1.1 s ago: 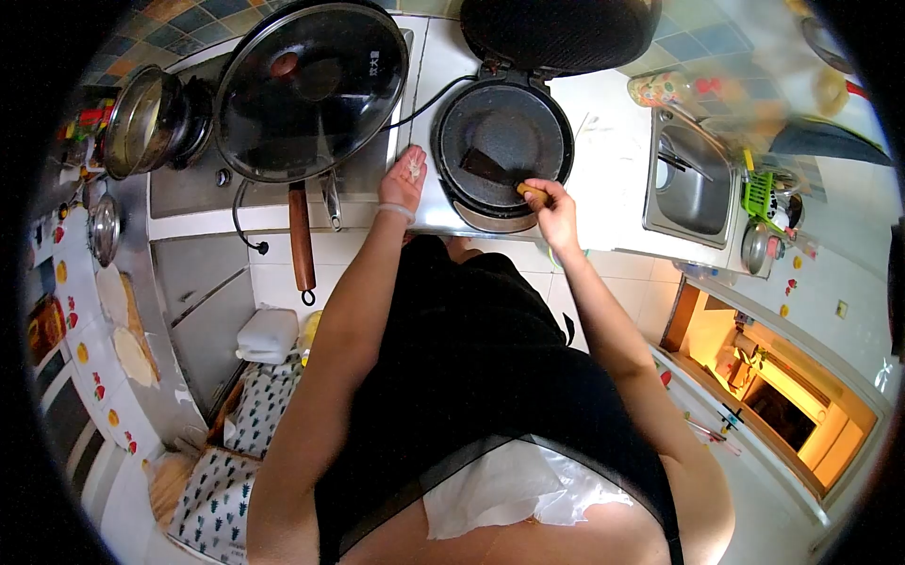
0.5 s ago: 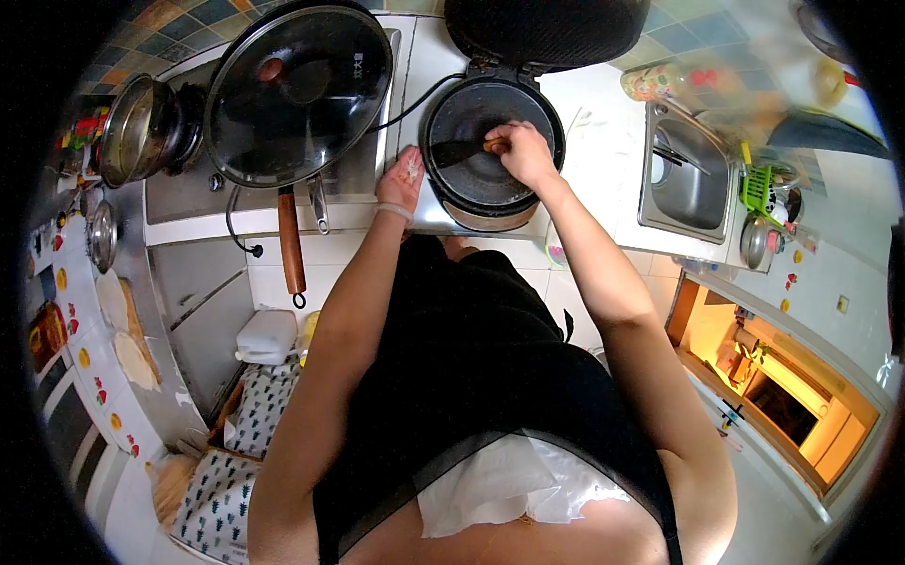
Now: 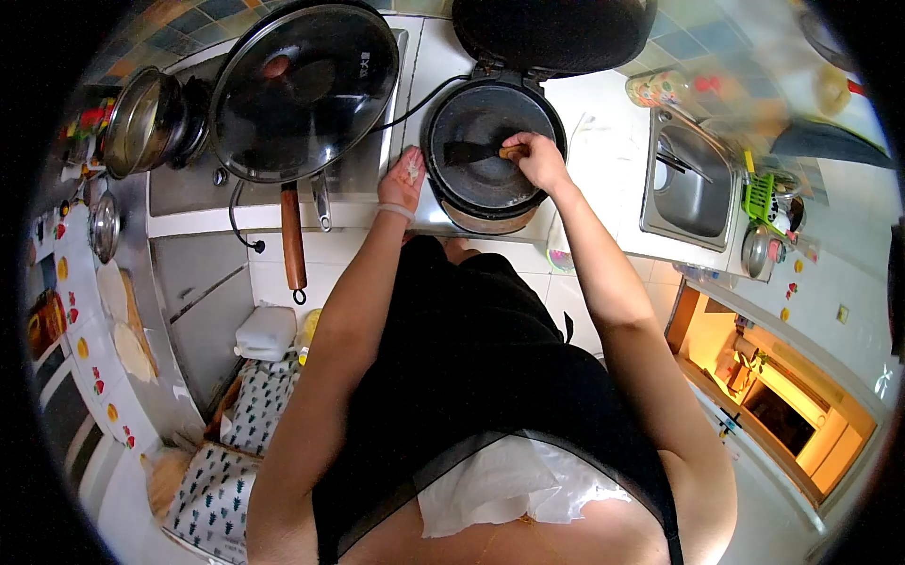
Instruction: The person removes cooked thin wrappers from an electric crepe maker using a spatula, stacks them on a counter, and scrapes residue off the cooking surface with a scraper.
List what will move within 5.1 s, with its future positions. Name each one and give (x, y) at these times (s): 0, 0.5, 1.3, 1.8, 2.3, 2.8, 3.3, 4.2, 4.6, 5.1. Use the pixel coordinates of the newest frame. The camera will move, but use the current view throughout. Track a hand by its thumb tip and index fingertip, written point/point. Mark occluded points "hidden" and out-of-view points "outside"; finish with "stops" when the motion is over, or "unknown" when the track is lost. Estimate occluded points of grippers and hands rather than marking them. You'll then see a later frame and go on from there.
metal scraper with wooden handle: (482, 151) (472, 166) (471, 160) (470, 168) (480, 152) (467, 145) (450, 151) (445, 173) (476, 173) (463, 156)
right hand: (519, 158)/(506, 147) (499, 186)/(499, 172) (507, 181)/(498, 165) (507, 184)/(501, 169) (515, 158)/(504, 147) (497, 144)/(492, 138) (489, 155)/(477, 143) (473, 192)/(471, 182) (507, 188)/(506, 176) (488, 161)/(488, 157)

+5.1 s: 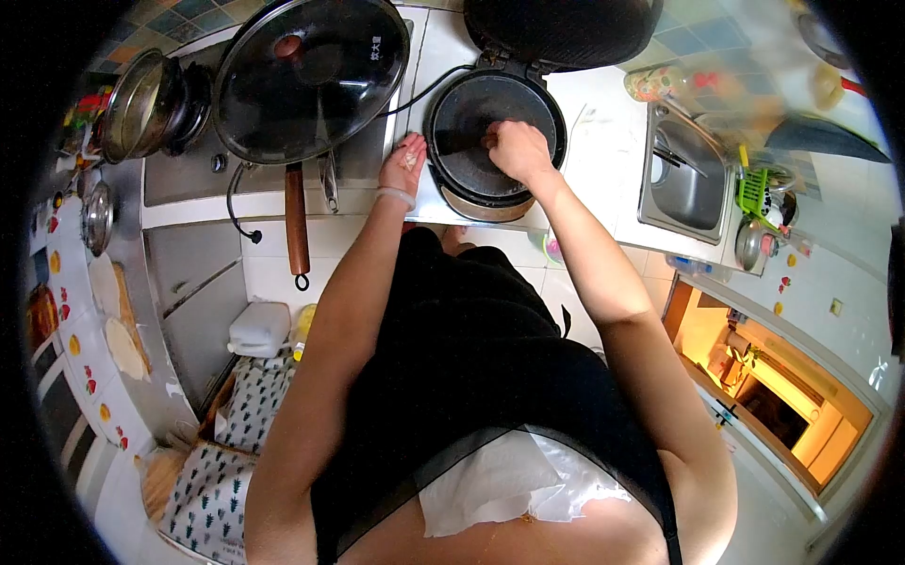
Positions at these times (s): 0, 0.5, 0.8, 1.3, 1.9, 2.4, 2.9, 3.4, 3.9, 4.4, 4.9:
metal scraper with wooden handle: (471, 141) (473, 147) (467, 146) (496, 136) (555, 194) (634, 282) (669, 292) (689, 253) (687, 273) (679, 284) (676, 277)
pale dough crumbs: (410, 160) (411, 158) (411, 160) (401, 165) (480, 182) (591, 250) (641, 269) (662, 249) (647, 274) hidden hidden
left hand: (405, 144)/(414, 136) (404, 141)/(414, 133) (405, 142)/(414, 135) (395, 147)/(407, 140) (480, 165)/(496, 161) (597, 238)/(605, 239) (648, 259)/(651, 261) (669, 240)/(670, 242) (648, 264)/(650, 259) (608, 258)/(605, 256) (603, 255)/(594, 250)
right hand: (497, 146)/(496, 143) (507, 158)/(500, 150) (497, 157)/(494, 149) (522, 157)/(524, 150) (561, 225)/(557, 216) (629, 305)/(626, 297) (664, 312)/(662, 305) (686, 276)/(684, 269) (685, 291)/(683, 289) (677, 300)/(676, 299) (674, 293)/(673, 293)

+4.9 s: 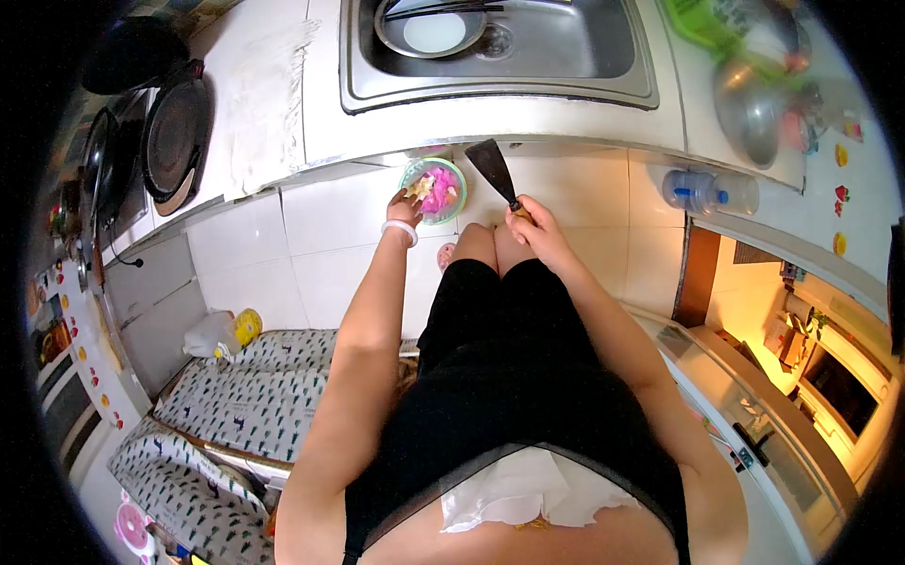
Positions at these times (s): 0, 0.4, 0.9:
metal scraper with wooden handle: (502, 182) (496, 190) (497, 208)
left hand: (406, 192)/(407, 188) (405, 204)/(398, 187) (402, 215)/(392, 190)
right hand: (507, 218)/(509, 220) (506, 236)/(507, 236) (507, 253)/(510, 251)

